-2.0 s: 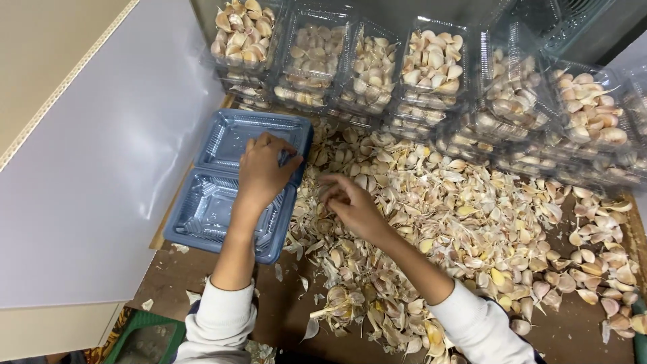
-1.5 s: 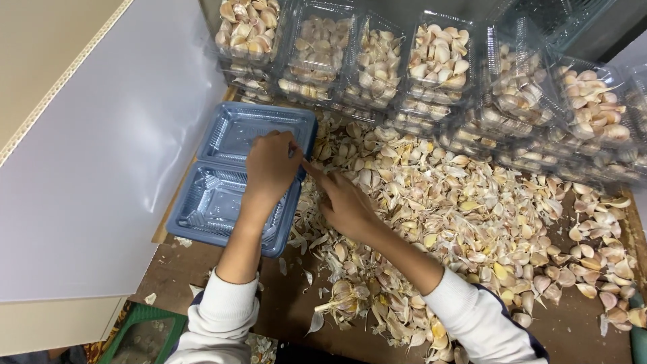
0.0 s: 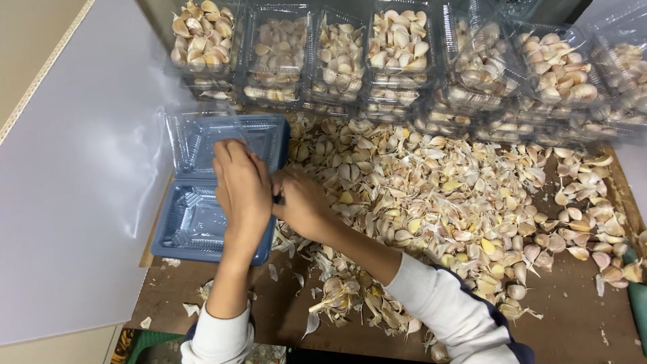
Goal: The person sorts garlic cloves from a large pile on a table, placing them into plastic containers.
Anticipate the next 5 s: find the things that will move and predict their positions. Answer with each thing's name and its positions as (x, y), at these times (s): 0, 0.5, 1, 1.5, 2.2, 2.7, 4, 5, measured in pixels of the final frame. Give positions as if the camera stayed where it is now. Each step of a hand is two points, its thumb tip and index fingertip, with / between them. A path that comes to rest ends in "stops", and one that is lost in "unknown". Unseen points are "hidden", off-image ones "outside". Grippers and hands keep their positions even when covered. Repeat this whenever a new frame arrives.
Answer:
clear plastic clamshell container: (212, 180) (218, 176) (226, 183) (347, 199) (396, 209) (399, 206) stops
handful of garlic cloves: hidden hidden hidden (601, 242) (594, 225) (571, 221) (455, 226) (458, 228)
left hand: (252, 157)/(245, 154) (254, 154)/(246, 157) (215, 149)/(213, 150) (272, 149)/(263, 140) (361, 195)/(357, 169) (366, 185)/(359, 160) (362, 188)/(358, 168) (362, 186)/(361, 169)
right hand: (265, 202)/(277, 195) (264, 191)/(262, 181) (253, 169)/(255, 171) (407, 161)/(406, 165) (587, 222)/(584, 210) (551, 228)/(556, 220) (439, 227)/(440, 217) (542, 239)/(538, 203)

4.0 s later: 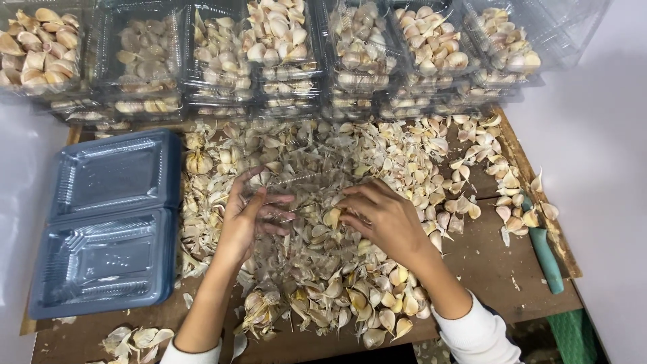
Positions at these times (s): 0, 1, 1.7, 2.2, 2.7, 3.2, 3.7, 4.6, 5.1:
handful of garlic cloves: hidden (454, 185) (451, 182) (448, 182) (450, 181) (451, 175) (397, 201) (350, 231) (350, 236)
right hand: (341, 217)/(341, 206) (446, 205)/(439, 171) (446, 195)/(440, 180) (444, 196)/(440, 181) (448, 195)/(442, 181) (451, 185)/(449, 171) (392, 214)/(388, 194) (378, 206)/(369, 198) (491, 172)/(499, 163)

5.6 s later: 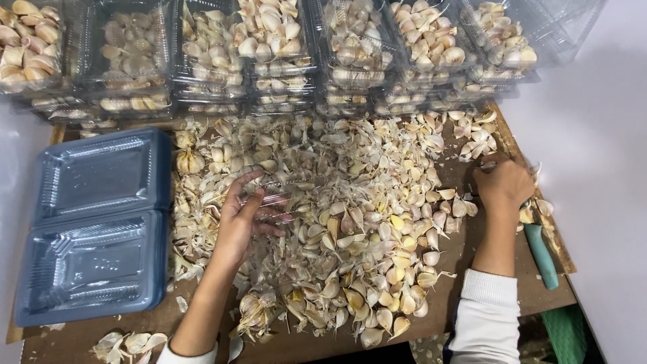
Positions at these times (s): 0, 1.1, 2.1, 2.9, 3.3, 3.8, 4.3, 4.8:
handful of garlic cloves: (495, 170) (495, 170) (420, 178) (334, 219) (345, 219) (347, 218) (354, 219) (358, 215)
handful of garlic cloves: hidden hidden hidden hidden (474, 144) (474, 144) (484, 136) (481, 131)
right hand: (475, 169)/(483, 162) (487, 169)/(486, 161) (422, 169)/(422, 157) (350, 211)/(335, 207) (370, 199)/(355, 192) (423, 169)/(416, 159) (467, 155)/(483, 130) (465, 143)/(486, 111)

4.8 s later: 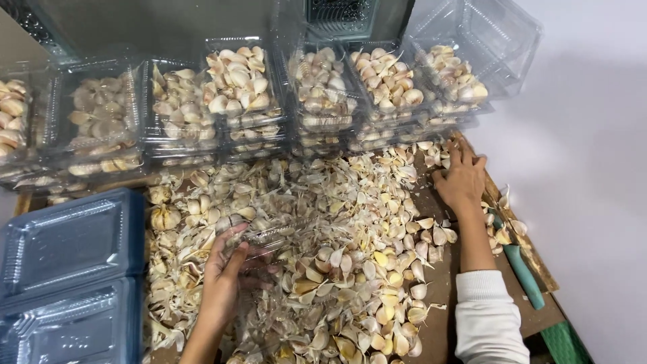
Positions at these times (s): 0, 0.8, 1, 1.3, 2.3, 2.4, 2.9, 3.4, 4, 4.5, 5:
handful of garlic cloves: (447, 160) (450, 172) (448, 176) (446, 181) (431, 180) (429, 180) (366, 212) (297, 268) (328, 263) (329, 269) hidden
right hand: (435, 171)/(449, 140) (432, 181)/(448, 166) (432, 185)/(445, 169) (436, 191)/(448, 190) (424, 183)/(426, 167) (421, 183)/(421, 166) (369, 219)/(361, 196) (316, 262)/(295, 253) (350, 229)/(333, 221) (399, 210)/(394, 195) (454, 173)/(450, 158)

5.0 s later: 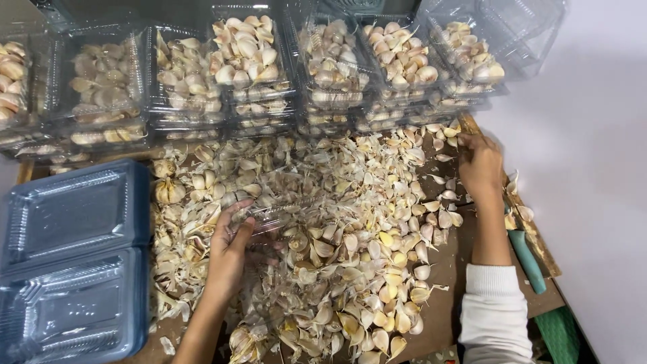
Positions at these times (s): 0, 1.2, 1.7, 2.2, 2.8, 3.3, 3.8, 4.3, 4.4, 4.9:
handful of garlic cloves: (450, 134) (445, 142) (451, 140) (451, 138) (459, 141) (456, 143) (451, 144) (451, 143) (444, 144) (435, 153)
right hand: (463, 157)/(459, 141) (433, 147)/(438, 142) (440, 143)/(445, 131) (441, 140)/(445, 125) (460, 151)/(447, 129) (453, 152)/(448, 137) (446, 147)/(443, 140) (441, 139)/(442, 134) (430, 140)/(435, 134) (426, 164)/(421, 148)

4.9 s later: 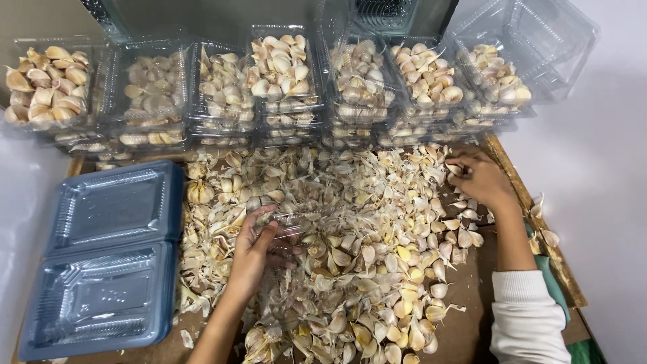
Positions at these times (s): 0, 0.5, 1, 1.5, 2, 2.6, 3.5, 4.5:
clear plastic clamshell container: (319, 225) (320, 225) (320, 224) (320, 223) (316, 222) (306, 229) (310, 226) (314, 225)
handful of garlic cloves: (458, 171) (455, 174) (458, 174) (459, 173) (459, 166) (293, 248) (307, 252) (309, 252)
right hand: (449, 181)/(444, 165) (448, 192)/(446, 178) (446, 192)/(450, 179) (452, 183)/(454, 174) (449, 176)/(447, 163) (304, 267)/(291, 263) (332, 252)/(320, 244) (462, 195)/(462, 179)

